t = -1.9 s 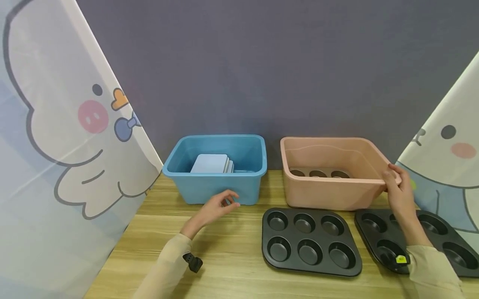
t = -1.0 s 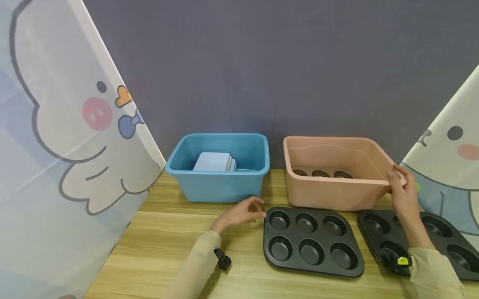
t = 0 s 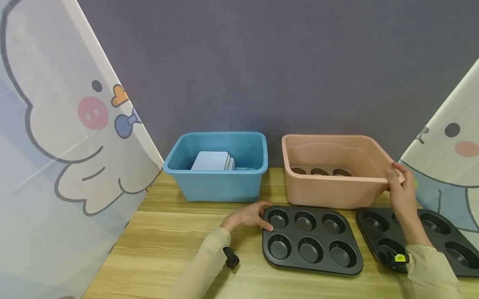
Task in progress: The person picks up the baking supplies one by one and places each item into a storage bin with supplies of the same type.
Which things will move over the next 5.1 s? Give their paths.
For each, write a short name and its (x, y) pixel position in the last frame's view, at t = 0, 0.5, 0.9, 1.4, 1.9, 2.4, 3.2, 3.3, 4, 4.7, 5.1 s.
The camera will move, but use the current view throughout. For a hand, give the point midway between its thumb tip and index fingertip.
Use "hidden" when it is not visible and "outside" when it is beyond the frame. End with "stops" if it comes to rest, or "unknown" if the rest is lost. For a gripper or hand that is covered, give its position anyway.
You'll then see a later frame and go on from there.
black six-cup muffin pan: (309, 236) (309, 236) (309, 238) (311, 240) (309, 235) (313, 206) (324, 180) (324, 176) (331, 156) (346, 137) (353, 137)
left hand: (273, 220) (273, 220) (272, 224) (276, 223) (275, 214) (271, 191) (279, 164) (280, 160) (286, 140) (303, 124) (310, 124)

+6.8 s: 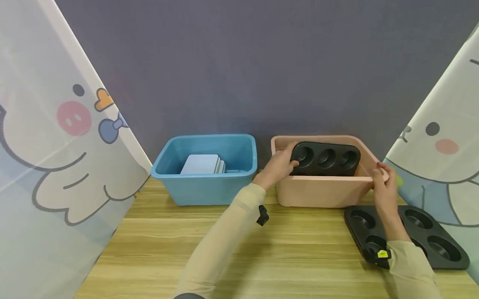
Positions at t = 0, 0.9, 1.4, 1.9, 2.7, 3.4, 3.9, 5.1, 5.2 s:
left hand: (300, 151) (301, 160) (314, 170) (327, 175) (336, 191) (335, 206) (343, 213) (355, 221) (358, 222)

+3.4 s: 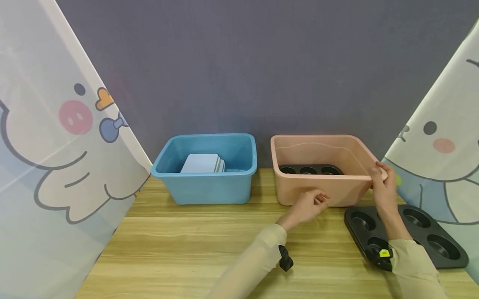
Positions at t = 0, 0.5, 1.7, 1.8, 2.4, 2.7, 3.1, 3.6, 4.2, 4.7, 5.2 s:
black six-cup muffin pan: (403, 233) (403, 233) (403, 233) (402, 233) (394, 233) (377, 234) (359, 234) (343, 235) (328, 231) (327, 232) (323, 226)
left hand: (334, 204) (341, 211) (354, 219) (356, 220) (353, 227) (337, 228) (325, 231) (308, 232) (294, 216) (293, 216) (289, 207)

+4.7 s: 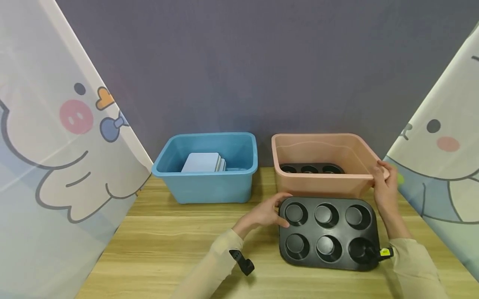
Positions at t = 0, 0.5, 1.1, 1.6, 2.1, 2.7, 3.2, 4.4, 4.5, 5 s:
black six-cup muffin pan: (328, 232) (324, 226) (321, 208) (327, 177) (343, 148) (343, 129) (332, 142) (323, 165) (322, 165) (313, 170)
left hand: (294, 216) (290, 207) (286, 191) (285, 160) (298, 132) (302, 114) (300, 125) (300, 147) stops

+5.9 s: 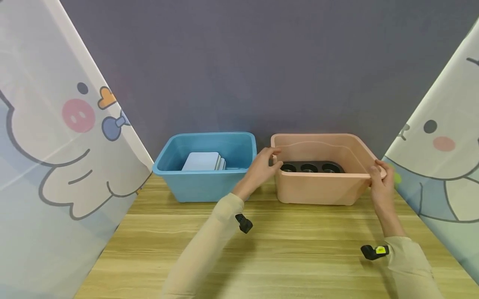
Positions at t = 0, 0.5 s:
left hand: (284, 156) (276, 162)

